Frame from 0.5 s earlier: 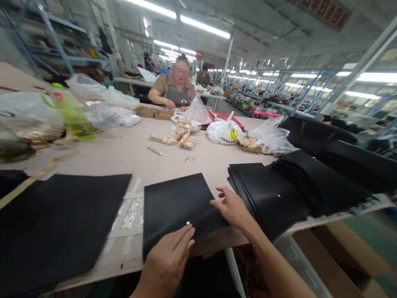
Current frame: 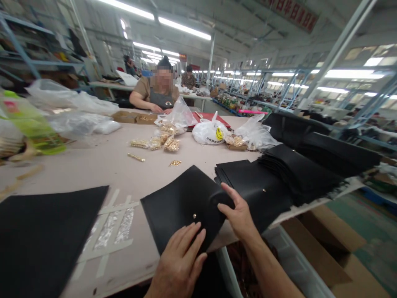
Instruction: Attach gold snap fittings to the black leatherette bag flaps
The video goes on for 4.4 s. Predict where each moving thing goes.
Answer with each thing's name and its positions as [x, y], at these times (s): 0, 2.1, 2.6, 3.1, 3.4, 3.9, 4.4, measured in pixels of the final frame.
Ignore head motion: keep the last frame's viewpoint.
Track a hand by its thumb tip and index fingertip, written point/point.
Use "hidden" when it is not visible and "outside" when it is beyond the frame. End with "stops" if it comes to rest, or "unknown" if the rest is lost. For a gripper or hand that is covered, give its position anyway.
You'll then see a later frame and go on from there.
black leatherette flap with gold snap: [186, 211] [249, 196] [254, 200] [262, 198] [257, 199] [251, 192] [252, 189]
stack of black flaps with gold snaps: [254, 190] [249, 197] [254, 201] [261, 198] [256, 200] [251, 193] [252, 190]
left hand: [200, 251]/[206, 231] [231, 163]/[226, 161] [241, 166]/[234, 163] [248, 172]/[244, 172] [241, 167]/[238, 163] [240, 167]/[239, 165] [241, 172]/[243, 168]

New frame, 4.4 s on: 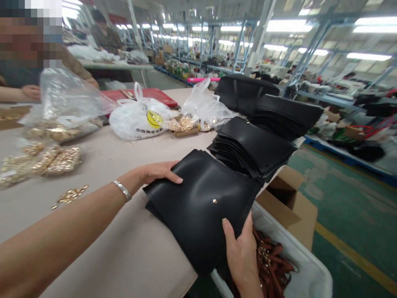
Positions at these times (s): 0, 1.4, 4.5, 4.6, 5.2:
black leatherette flap with gold snap: [203, 201] [192, 233] hidden hidden hidden
stack of black flaps with gold snaps: [201, 207] [189, 241] hidden hidden hidden
left hand: [182, 183]/[191, 169] [165, 227]/[171, 193] unknown
right hand: [228, 218]/[245, 202] [233, 242]/[225, 229] unknown

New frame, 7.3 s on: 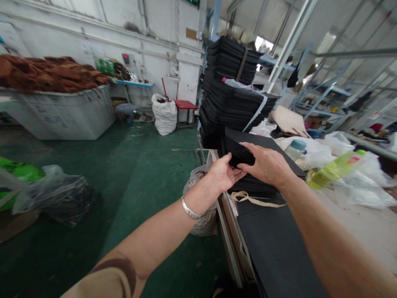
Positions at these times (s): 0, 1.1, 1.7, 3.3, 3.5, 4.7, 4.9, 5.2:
batch of plain black flaps: [261, 155] [259, 154] [262, 153] [380, 202] [307, 262] [299, 251] [294, 240] [297, 244]
left hand: [231, 154]/[240, 155] [230, 156]/[239, 157] [238, 163]/[234, 152] unknown
right hand: [241, 163]/[241, 144] [240, 163]/[243, 146] [248, 155]/[250, 139] [376, 286]/[338, 238] outside outside/[322, 292] outside/[317, 280] outside

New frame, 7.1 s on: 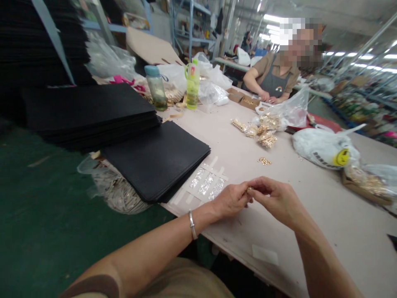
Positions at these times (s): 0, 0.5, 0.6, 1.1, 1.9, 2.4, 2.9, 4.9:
strip of gold snap fittings: [249, 191] [245, 196] [244, 198] [233, 198] [160, 221] [115, 212] [145, 218] hidden
black leatherette flap: hidden hidden hidden hidden [154, 159] [161, 182] [176, 203] [238, 201]
left hand: [252, 193]/[259, 191] [245, 202]/[248, 202] [242, 204]/[246, 202] [230, 204]/[234, 200] [171, 217]/[175, 216] [123, 197]/[121, 208] [158, 217]/[145, 228] [215, 227]/[237, 207]
right hand: [252, 191]/[247, 188] [250, 199]/[243, 191] [248, 201]/[241, 193] [237, 203]/[230, 197] [175, 170]/[173, 168] [170, 185]/[169, 189] [193, 193]/[193, 193] [258, 195]/[255, 188]

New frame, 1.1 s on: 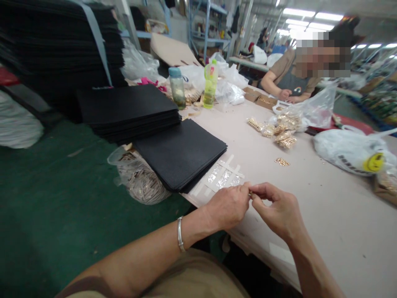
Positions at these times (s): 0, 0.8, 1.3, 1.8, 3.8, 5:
strip of gold snap fittings: [251, 194] [166, 210] [121, 199] [151, 207] hidden hidden
black leatherette flap: hidden [179, 151] [184, 172] [197, 192] [257, 197] hidden
left hand: [248, 198]/[251, 195] [194, 204]/[197, 204] [153, 183]/[150, 193] [182, 202]/[172, 211] [232, 219]/[254, 203] unknown
right hand: [256, 197]/[249, 191] [197, 162]/[194, 160] [192, 176]/[190, 180] [213, 185]/[212, 185] [276, 193]/[273, 186] [294, 166]/[287, 165]

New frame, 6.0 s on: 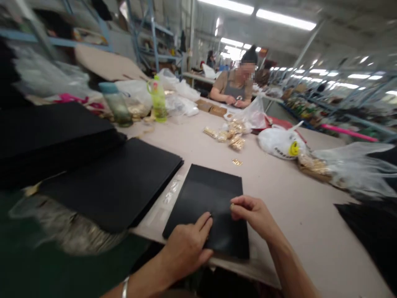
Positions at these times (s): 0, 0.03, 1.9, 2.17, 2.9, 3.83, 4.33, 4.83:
strip of gold snap fittings: hidden hidden hidden [203, 245] [202, 228] [46, 273] [24, 282] hidden
black leatherette flap: [210, 209] [210, 209] [205, 210] [209, 208] [292, 213] stops
black leatherette flap: [115, 178] [115, 178] [115, 178] [115, 178] [115, 178] [110, 186] [98, 221] [168, 231]
right hand: [229, 209]/[229, 206] [227, 209]/[227, 207] [208, 222]/[208, 214] [231, 199]/[234, 193] [273, 216]/[271, 207] [122, 188]/[121, 189] [117, 211]/[114, 214] [183, 215]/[185, 213]

